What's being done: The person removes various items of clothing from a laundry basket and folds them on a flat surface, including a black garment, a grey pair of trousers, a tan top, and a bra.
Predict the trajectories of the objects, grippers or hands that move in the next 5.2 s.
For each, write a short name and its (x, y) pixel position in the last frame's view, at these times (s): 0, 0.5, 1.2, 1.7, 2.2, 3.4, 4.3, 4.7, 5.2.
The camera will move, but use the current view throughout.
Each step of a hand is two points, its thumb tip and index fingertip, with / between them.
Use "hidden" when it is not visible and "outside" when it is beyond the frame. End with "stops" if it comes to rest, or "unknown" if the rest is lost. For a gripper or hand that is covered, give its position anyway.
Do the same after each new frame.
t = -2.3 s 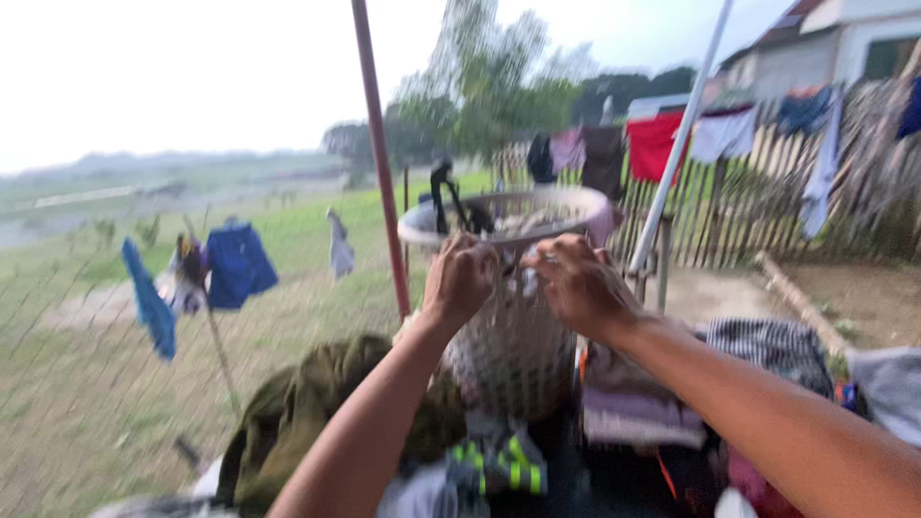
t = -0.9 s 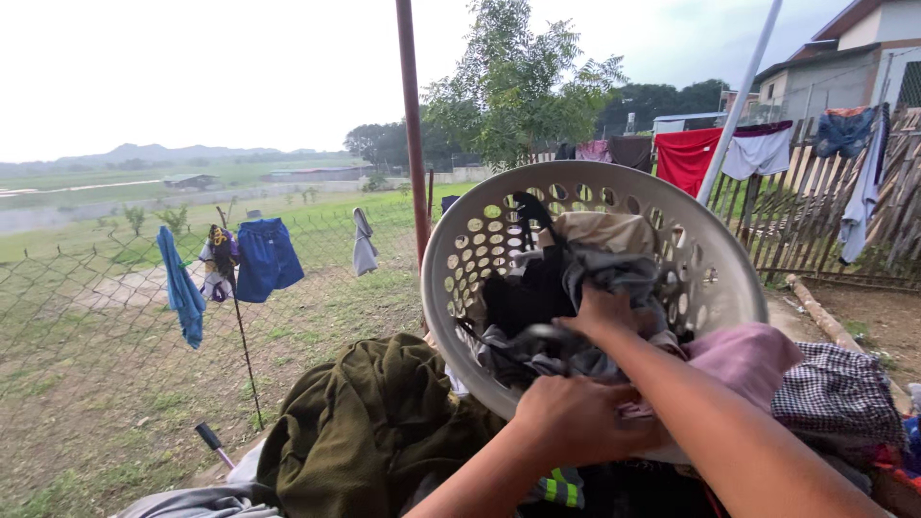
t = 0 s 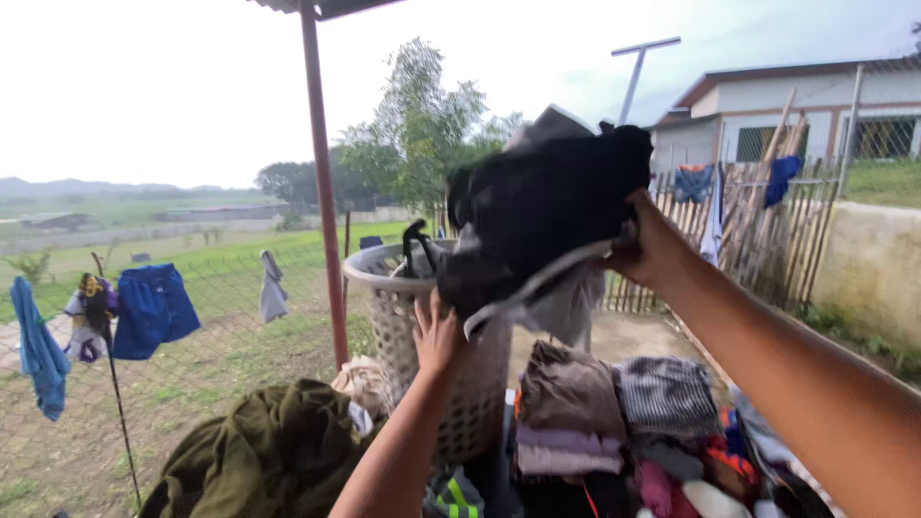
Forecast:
black top with white trim: (544, 209) (495, 476) outside outside outside (567, 486) outside outside outside
grey sweatpants: (554, 295) (493, 374) (564, 446) stops
left hand: (469, 329)/(454, 302) (439, 487)/(423, 440) (526, 467)/(536, 463) outside/(581, 512) (515, 498)/(498, 471) (461, 385)/(471, 365) outside outside outside
right hand: (628, 187)/(601, 195) (539, 441)/(535, 452) outside/(568, 473) outside/(622, 475) (702, 407)/(699, 394) (693, 495)/(678, 470) outside outside outside

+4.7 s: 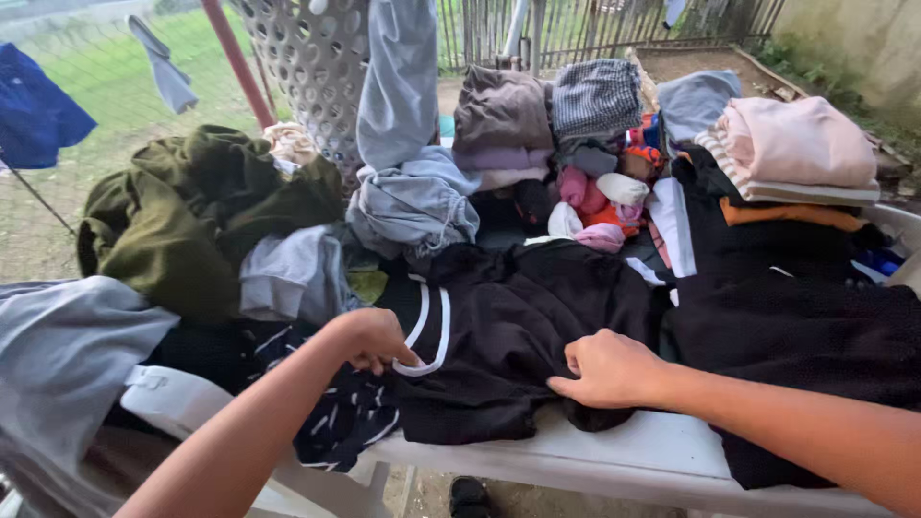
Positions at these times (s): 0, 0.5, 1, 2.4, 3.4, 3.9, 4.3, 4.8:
black top with white trim: (521, 338) (517, 319) (511, 307) (508, 232) (530, 308) (525, 319) (520, 325) (517, 338)
left hand: (417, 363)/(386, 363) (432, 321)/(431, 335) (398, 276)/(407, 280) (356, 79)/(357, 59) (399, 302)/(399, 321) (436, 276)/(405, 265) (402, 287)/(404, 284) (420, 319)/(417, 303)
right hand: (544, 381)/(586, 377) (642, 311)/(631, 308) (647, 248)/(633, 245) (682, 88)/(672, 69) (640, 296)/(629, 276) (590, 236)/(587, 230) (631, 267)/(629, 254) (610, 316)/(631, 290)

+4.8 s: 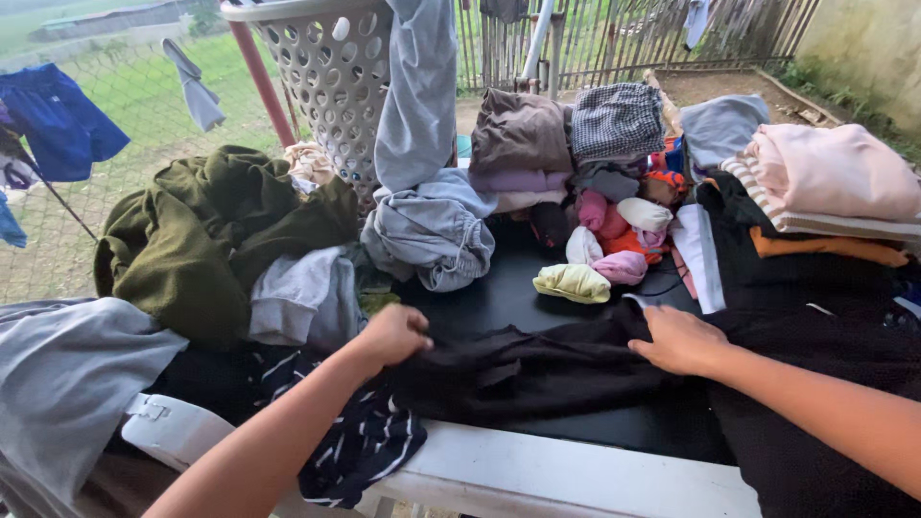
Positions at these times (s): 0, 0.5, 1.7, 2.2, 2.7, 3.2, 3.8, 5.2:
black top with white trim: (532, 367) (540, 357) (485, 353) (551, 291) (843, 92) (817, 158) (829, 125) outside
grey sweatpants: (424, 180) (424, 180) (424, 180) (424, 180) (424, 180) (424, 180) (424, 180) (447, 299)
left hand: (432, 345)/(429, 327) (426, 346)/(432, 328) (449, 310)/(425, 329) (515, 252)/(520, 274) (796, 34)/(799, 1) (761, 124)/(764, 113) (509, 194)/(514, 192) (492, 238)/(485, 233)
right hand: (632, 347)/(655, 319) (641, 310)/(636, 282) (519, 319)/(533, 306) (588, 265)/(573, 253) (919, 104)/outside (858, 165)/(870, 150) (730, 142)/(742, 128) (507, 203)/(494, 200)

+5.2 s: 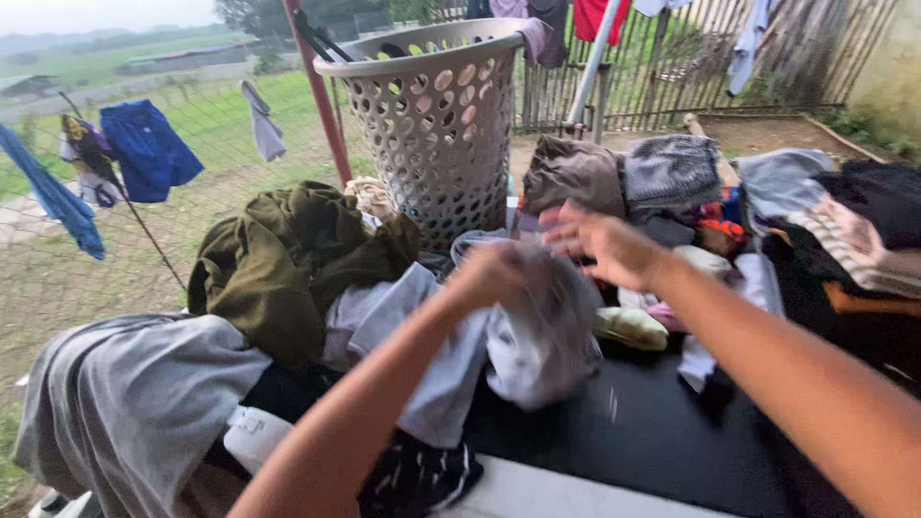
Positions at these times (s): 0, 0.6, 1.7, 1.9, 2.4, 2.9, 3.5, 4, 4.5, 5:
grey sweatpants: (497, 331) (479, 299) (587, 235) (599, 249) (608, 265) (594, 306) (556, 116) (570, 113) (579, 253) (537, 261)
left hand: (543, 276)/(535, 271) (378, 178)/(391, 180) (551, 309)/(519, 232) (457, 223)/(452, 200) (447, 209)/(430, 187) (547, 332)/(535, 323) outside outside (519, 83)/(562, 115) (449, 106)/(509, 111)
right hand: (560, 244)/(545, 240) (587, 291)/(573, 266) (723, 47)/(697, 77) (765, 163)/(732, 150) (809, 145)/(770, 162) (759, 193)/(733, 191) outside outside (688, 16)/outside (612, 236)/(609, 227)

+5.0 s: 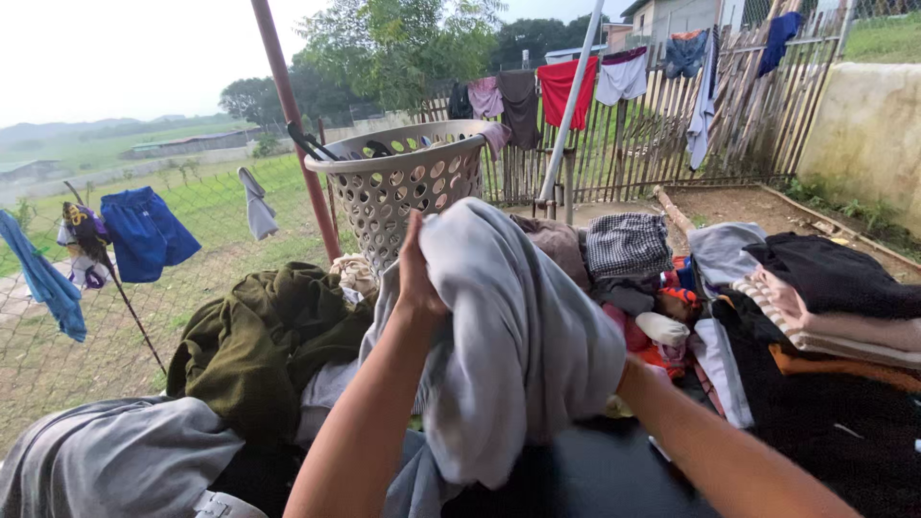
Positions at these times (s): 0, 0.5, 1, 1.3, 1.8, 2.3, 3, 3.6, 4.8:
grey sweatpants: (511, 338) (568, 197) (629, 252) (609, 237) (584, 267) (573, 276) (545, 277) (489, 299) (445, 459)
left hand: (422, 208)/(474, 210) (363, 13)/(444, 21) (510, 93)/(438, 50) (454, 90)/(428, 66) (439, 181)/(448, 177) (409, 107)/(424, 76) (438, 62)/(355, 7) (364, 121)/(370, 108) (384, 359)/(364, 349)
right hand: (582, 310)/(579, 300) (617, 77)/(599, 86) (682, 81)/(663, 104) (735, 37)/(712, 77) (701, 73)/(670, 101) (740, 37)/(695, 65) (678, 140)/(675, 134) (657, 160)/(639, 182) (429, 402)/(419, 384)

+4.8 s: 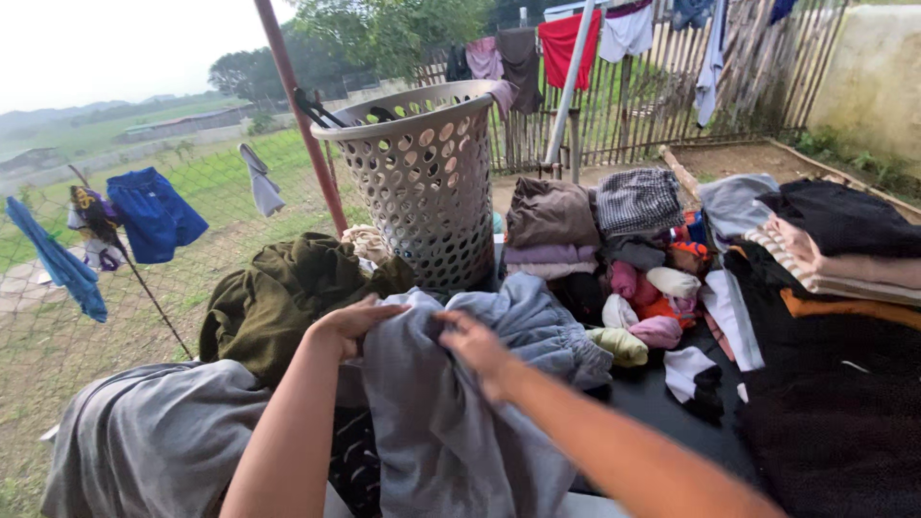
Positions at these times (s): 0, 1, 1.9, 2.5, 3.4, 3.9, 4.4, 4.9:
grey sweatpants: (460, 388) (447, 351) (570, 214) (543, 207) (584, 390) (584, 394) (583, 402) (583, 413)
left hand: (400, 301)/(380, 297) (376, 224)/(371, 195) outside (422, 63)/outside (477, 313)/(467, 317) (508, 314)/(519, 346) (534, 342)/(531, 323) (556, 328)/(556, 315)
right hand: (444, 337)/(434, 323) (511, 208)/(493, 223) outside (597, 47)/(575, 40) (591, 276)/(591, 265) (565, 331)/(580, 325) (571, 345)/(557, 335) (573, 349)/(573, 343)

